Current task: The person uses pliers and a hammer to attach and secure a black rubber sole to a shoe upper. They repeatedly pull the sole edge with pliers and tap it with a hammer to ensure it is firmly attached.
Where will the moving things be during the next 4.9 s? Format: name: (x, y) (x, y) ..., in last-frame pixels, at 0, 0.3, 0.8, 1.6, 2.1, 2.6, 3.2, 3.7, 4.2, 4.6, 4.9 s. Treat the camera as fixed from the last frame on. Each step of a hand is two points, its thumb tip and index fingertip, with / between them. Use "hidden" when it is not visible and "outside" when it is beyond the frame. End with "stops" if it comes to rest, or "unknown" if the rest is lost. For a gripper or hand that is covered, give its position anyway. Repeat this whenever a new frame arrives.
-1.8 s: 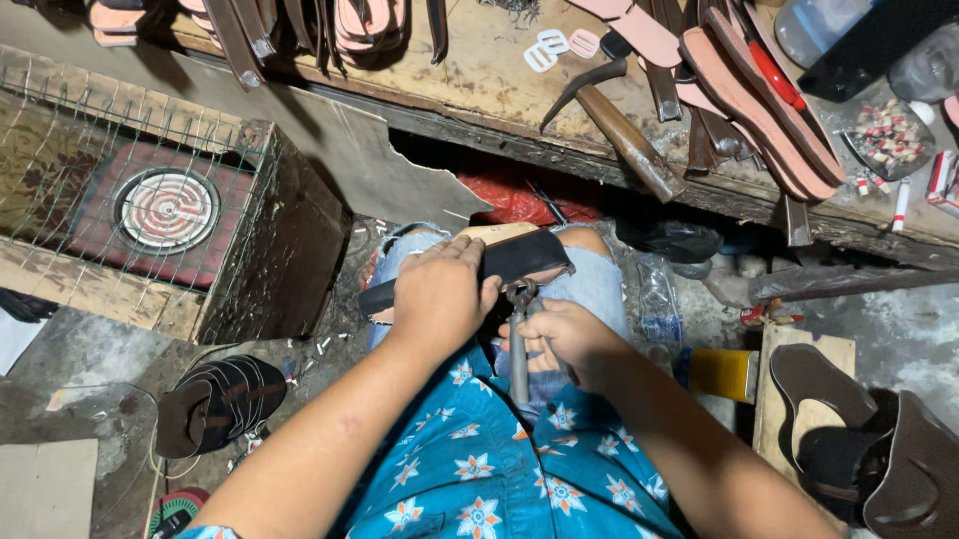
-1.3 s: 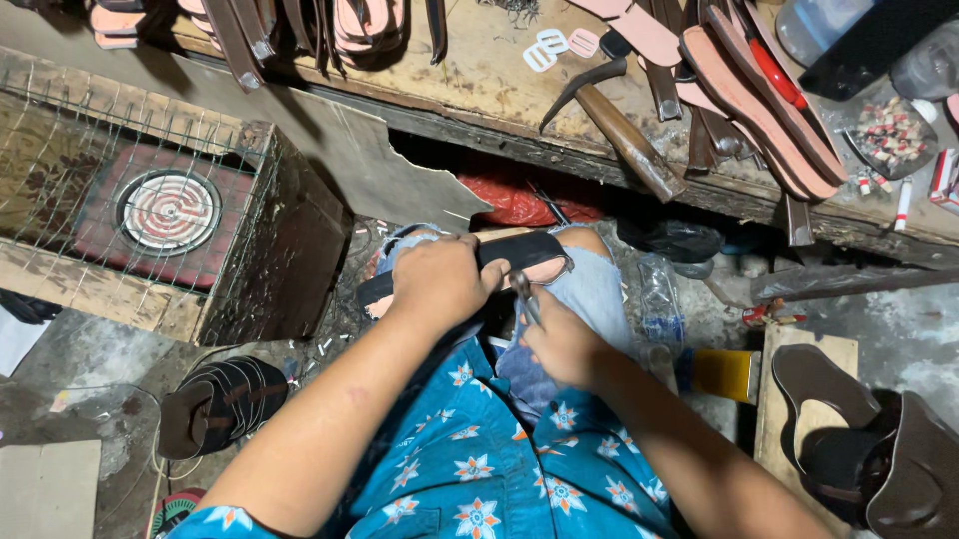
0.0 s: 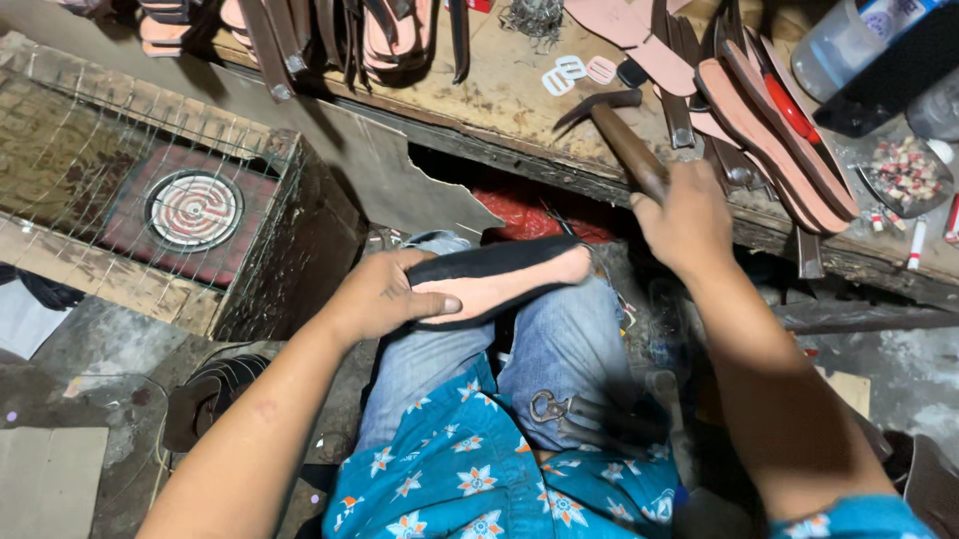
black shoe with pink underside on a wooden last: (487, 280) (503, 296) (503, 292) (505, 287) (488, 277) (492, 271) (494, 264) (471, 257) (526, 297) (454, 285) (446, 280)
wooden-handled cobbler's hammer: (626, 144) (669, 272) (591, 313) (508, 319) (544, 283) (537, 294) (602, 254) (638, 154) (644, 169) stops
left hand: (455, 309)/(453, 276) (457, 317)/(464, 296) (459, 316)/(464, 299) (466, 319)/(469, 296) (442, 317)/(446, 264) (445, 316)/(444, 263) (443, 315)/(435, 258) (441, 313)/(445, 289) (469, 351)/(497, 322) (412, 261)/(478, 265) (406, 258)/(464, 256)
right hand: (634, 199)/(669, 171) (635, 315)/(639, 285) (576, 333)/(593, 323) (510, 346)/(524, 311) (561, 317)/(570, 253) (552, 333)/(551, 279) (612, 292)/(621, 240) (644, 190)/(650, 150) (595, 257)/(562, 245) (540, 375)/(538, 348) (606, 416)/(607, 378)

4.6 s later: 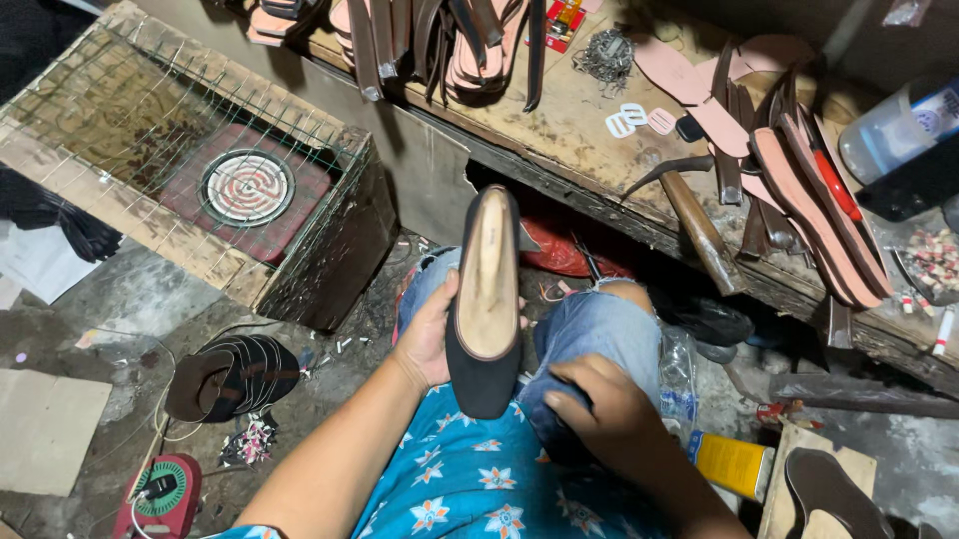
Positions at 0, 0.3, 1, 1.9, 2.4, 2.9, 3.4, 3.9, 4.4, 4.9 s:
black shoe with pink underside on a wooden last: (487, 299) (478, 293) (542, 374) (528, 314) (507, 312) (532, 358) (554, 373) (516, 359) (448, 343) (471, 339)
metal pincer pliers: (584, 427) (584, 427) (584, 427) (584, 427) (584, 427) (584, 427) hidden hidden hidden (583, 405)
left hand: (452, 270)/(512, 284) (444, 266)/(499, 273) (536, 317)/(583, 351) (490, 272)/(554, 290) (472, 287)/(523, 292) (509, 352)/(550, 354) (538, 392)/(562, 372) (478, 303)/(511, 297) (432, 213)/(457, 241) (457, 205)/(471, 236)
right hand: (557, 400)/(558, 374) (612, 454)/(617, 416) (543, 424)/(556, 345) (594, 347)/(609, 313) (518, 405)/(510, 362) (616, 337)/(582, 288) (635, 357)/(573, 292) (569, 325)/(520, 305) (596, 460)/(611, 417) (593, 454)/(601, 425)

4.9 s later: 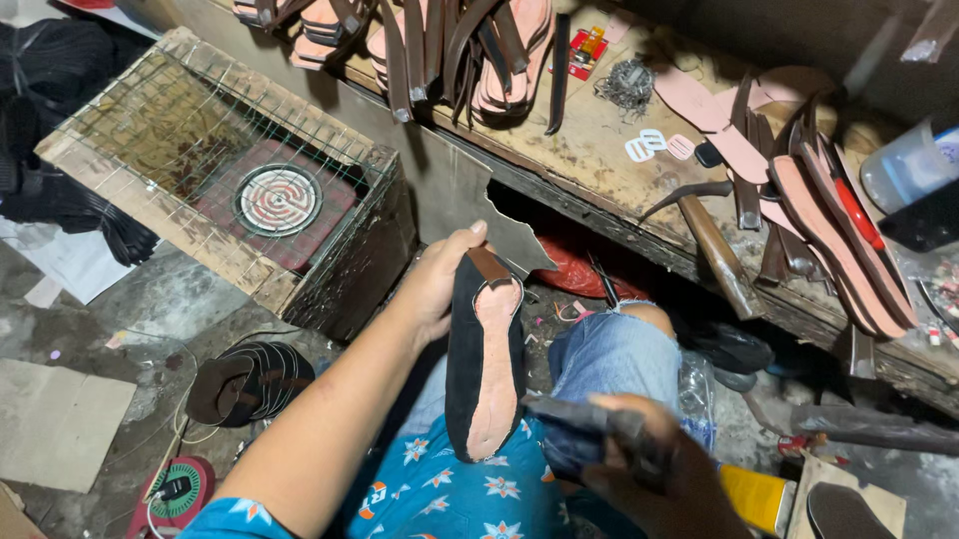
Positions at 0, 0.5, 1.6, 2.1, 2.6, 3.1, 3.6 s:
black shoe with pink underside on a wooden last: (487, 353) (489, 343) (480, 366) (479, 363) (497, 358) (509, 363) (337, 270)
metal pincer pliers: (596, 425) (520, 401) (541, 403) (604, 202) (547, 281) (574, 292) (641, 327)
left hand: (478, 222)/(490, 252) (505, 245)/(517, 284) (476, 244)/(479, 273) (437, 306)/(491, 305) (463, 307)/(512, 306) (474, 365)/(532, 363) (325, 295)/(379, 277)
right hand: (606, 476)/(615, 447) (553, 410)/(476, 399) (541, 430)/(513, 410) (602, 191)/(589, 191) (519, 289)/(527, 255) (553, 295)/(559, 266) (626, 333)/(647, 309)

